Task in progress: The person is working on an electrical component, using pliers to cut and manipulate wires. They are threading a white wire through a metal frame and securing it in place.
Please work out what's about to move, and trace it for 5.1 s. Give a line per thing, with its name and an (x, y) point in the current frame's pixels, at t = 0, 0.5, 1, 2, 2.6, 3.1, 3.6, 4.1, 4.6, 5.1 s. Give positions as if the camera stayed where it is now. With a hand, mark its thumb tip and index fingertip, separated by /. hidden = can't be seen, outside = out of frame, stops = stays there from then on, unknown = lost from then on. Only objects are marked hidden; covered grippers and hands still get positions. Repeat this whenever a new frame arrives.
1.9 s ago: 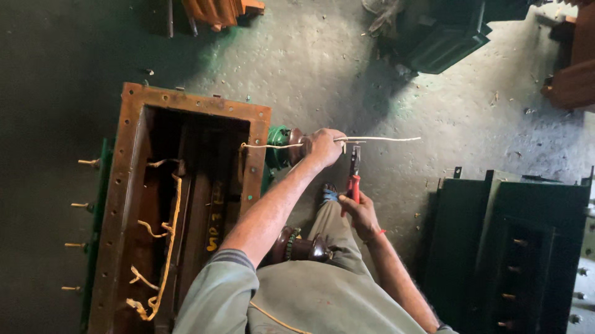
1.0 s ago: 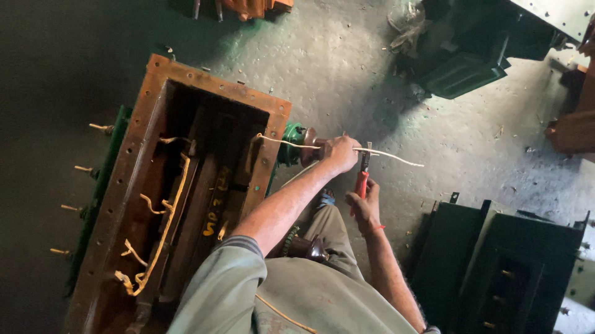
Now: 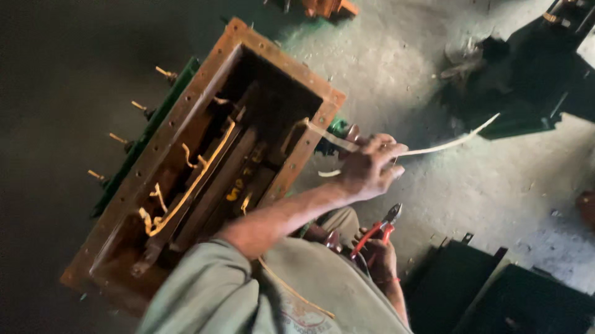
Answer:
red-handled pliers: (381, 227) (395, 224) (398, 250) (372, 243) (369, 249) (422, 245) (344, 95) (328, 84) (333, 89) (333, 89)
white insulating sleeve: (409, 152) (321, 167) (302, 202) (306, 209) (307, 211) (364, 215) (153, 101) (296, 107) (346, 187) (366, 202)
thin paper-wrapped lead wire: (293, 292) (296, 239) (362, 214) (342, 218) (343, 224) (323, 210) (303, 184) (303, 184) (303, 184) (317, 198)
left hand: (397, 168)/(400, 151) (278, 184)/(282, 175) (358, 214)/(357, 212) (364, 230)/(368, 228) (361, 231)/(368, 231) (365, 228)/(370, 222) (189, 146)/(184, 125) (252, 152)/(252, 138) (321, 180)/(321, 179) (324, 187)/(329, 186)
right hand: (371, 240)/(370, 224) (384, 245)/(405, 228) (385, 272)/(399, 269) (355, 266)/(361, 262) (354, 272)/(362, 259) (407, 255)/(410, 245) (338, 121)/(348, 103) (339, 120)/(345, 107) (372, 188)/(364, 190) (397, 220)/(397, 214)

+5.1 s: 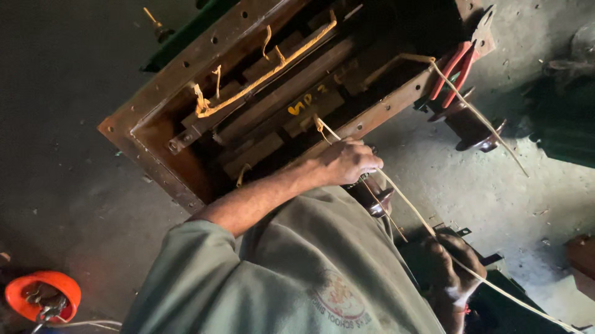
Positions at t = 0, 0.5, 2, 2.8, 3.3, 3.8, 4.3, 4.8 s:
red-handled pliers: (463, 54) (463, 54) (463, 54) (449, 45) (412, 184) (422, 211) (422, 214) (447, 224)
white insulating sleeve: (414, 212) (417, 234) (459, 266) (469, 130) (439, 141) (452, 131) (457, 155) (488, 173)
thin paper-wrapped lead wire: (367, 186) (371, 207) (379, 198) stops
left hand: (373, 170)/(378, 170) (373, 185)/(378, 179) (425, 226)/(425, 221) (382, 159)/(379, 152) (385, 152)/(380, 152) (407, 157)/(398, 160) (397, 174)/(394, 175) (391, 193)/(400, 185)
right hand: (439, 249)/(441, 241) (434, 256)/(439, 251) (420, 229)/(441, 223) (400, 82)/(427, 63) (382, 206)/(379, 193) (384, 235)/(374, 209) (376, 230)/(374, 218) (400, 221)/(405, 207)

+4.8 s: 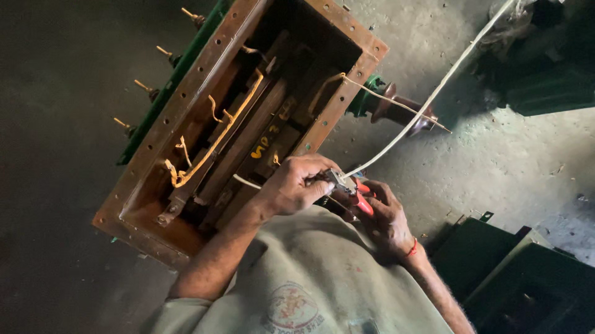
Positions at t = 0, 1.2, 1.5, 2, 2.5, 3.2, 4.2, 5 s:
red-handled pliers: (353, 190) (356, 197) (373, 152) (355, 53) (373, 76) stops
white insulating sleeve: (395, 139) (362, 109) (185, 45) (203, 11) (283, 48) (324, 75) (333, 90) (343, 102)
white insulating sleeve: hidden hidden hidden (276, 183) (401, 202) (510, 218) (505, 237) (448, 234)
thin paper-wrapped lead wire: (330, 199) (330, 199) (330, 199) (330, 199) (330, 199) (350, 162) (336, 171) (338, 173)
left hand: (327, 186)/(334, 176) (309, 181)/(332, 175) (254, 151)/(251, 118) (252, 149)/(264, 117) (313, 160)/(337, 125) (361, 173)/(355, 120) (354, 169)/(351, 138) (361, 183)/(357, 143)
right hand: (357, 209)/(354, 195) (347, 214)/(348, 200) (367, 173)/(369, 172) (349, 95)/(369, 71) (420, 168)/(407, 154) (511, 210)/(465, 198) (433, 261)/(429, 266) (399, 188)/(398, 177)

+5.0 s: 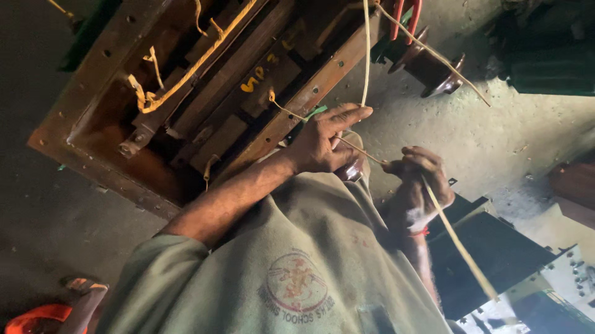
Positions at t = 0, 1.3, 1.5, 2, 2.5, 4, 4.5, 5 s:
white insulating sleeve: (367, 51) (400, 71) (400, 71) (383, 61) (376, 63) (388, 70) stops
white insulating sleeve: (451, 232) (443, 256) (451, 252) (483, 243) (414, 258) (494, 192) (453, 175) (456, 179)
thin paper-wrapped lead wire: (339, 138) (328, 132) (330, 134) (333, 128) (332, 128) stops
left hand: (364, 154)/(371, 108) (379, 165)/(398, 134) (381, 164)/(399, 133) (381, 162)/(398, 119) (377, 161)/(394, 120) (389, 159)/(403, 106) stops
right hand: (409, 172)/(411, 159) (390, 172)/(388, 167) (419, 166)/(413, 159) (417, 179)/(417, 175) (388, 166)/(392, 163) (406, 175)/(413, 167) (408, 168)/(413, 162) (408, 168)/(413, 162)

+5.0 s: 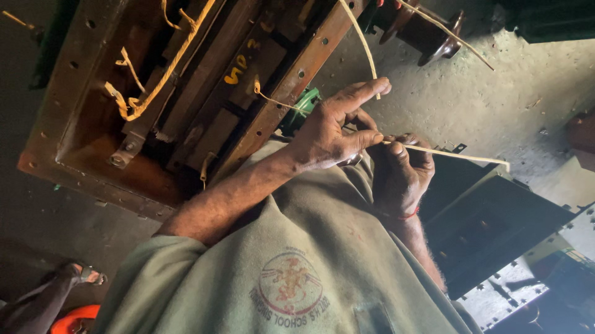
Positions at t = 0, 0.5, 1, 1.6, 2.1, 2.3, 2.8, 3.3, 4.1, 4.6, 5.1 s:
white insulating sleeve: (364, 45) (360, 42) (358, 44) (353, 41) (315, 19) (225, 21) outside outside outside outside outside
white insulating sleeve: (451, 155) (468, 171) (458, 164) (468, 183) (449, 201) (451, 201) (416, 183) (374, 175) (380, 155) (375, 163) (374, 93)
thin paper-wrapped lead wire: (307, 112) (304, 113) (303, 113) (300, 114) (289, 109) (323, 118) (275, 103) (272, 100) (270, 96) (291, 87) (278, 82)
left hand: (377, 138)/(384, 80) (374, 138)/(381, 79) (374, 138)/(380, 80) (372, 137)/(377, 79) (328, 112)/(338, 64) (295, 109)/(283, 59) (295, 100)/(275, 47) (299, 98)/(275, 43) (295, 91)/(272, 38) (284, 74)/(258, 29) (277, 67)/(244, 21)
right hand: (399, 148)/(403, 141) (396, 147)/(404, 140) (396, 148)/(403, 142) (385, 149)/(397, 142) (369, 138)/(418, 109) (358, 136)/(399, 98) (297, 148)/(319, 104) (304, 138)/(307, 115) (302, 112)/(298, 100) (295, 104)/(297, 93) (295, 95)/(292, 80)

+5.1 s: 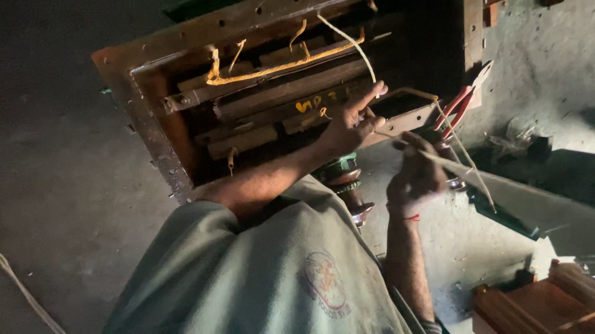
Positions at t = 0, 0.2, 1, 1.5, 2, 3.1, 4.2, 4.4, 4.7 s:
white insulating sleeve: (356, 46) (355, 44) (350, 41) (428, 64) (422, 62) (427, 66) (462, 83) (464, 94) (464, 94)
white insulating sleeve: (470, 174) (468, 196) (492, 178) (485, 202) (462, 203) (455, 193) (457, 225) (459, 218) (445, 218)
thin paper-wrapped lead wire: (372, 132) (371, 130) (366, 127) (365, 139) (353, 138) (354, 138) (342, 137) stops
left hand: (381, 123)/(379, 83) (378, 121)/(379, 84) (361, 108)/(364, 84) (366, 142)/(371, 132) (359, 141)/(367, 135) (358, 140)/(366, 136) (360, 156)/(370, 149) (373, 153)/(372, 148) (372, 154)/(372, 146)
right hand: (412, 146)/(410, 136) (401, 151)/(412, 137) (420, 147)/(420, 140) (404, 150)/(401, 144) (405, 172)/(413, 160) (407, 181)/(417, 179) (380, 154)/(393, 148) (382, 156)/(390, 150) (374, 157)/(383, 141)

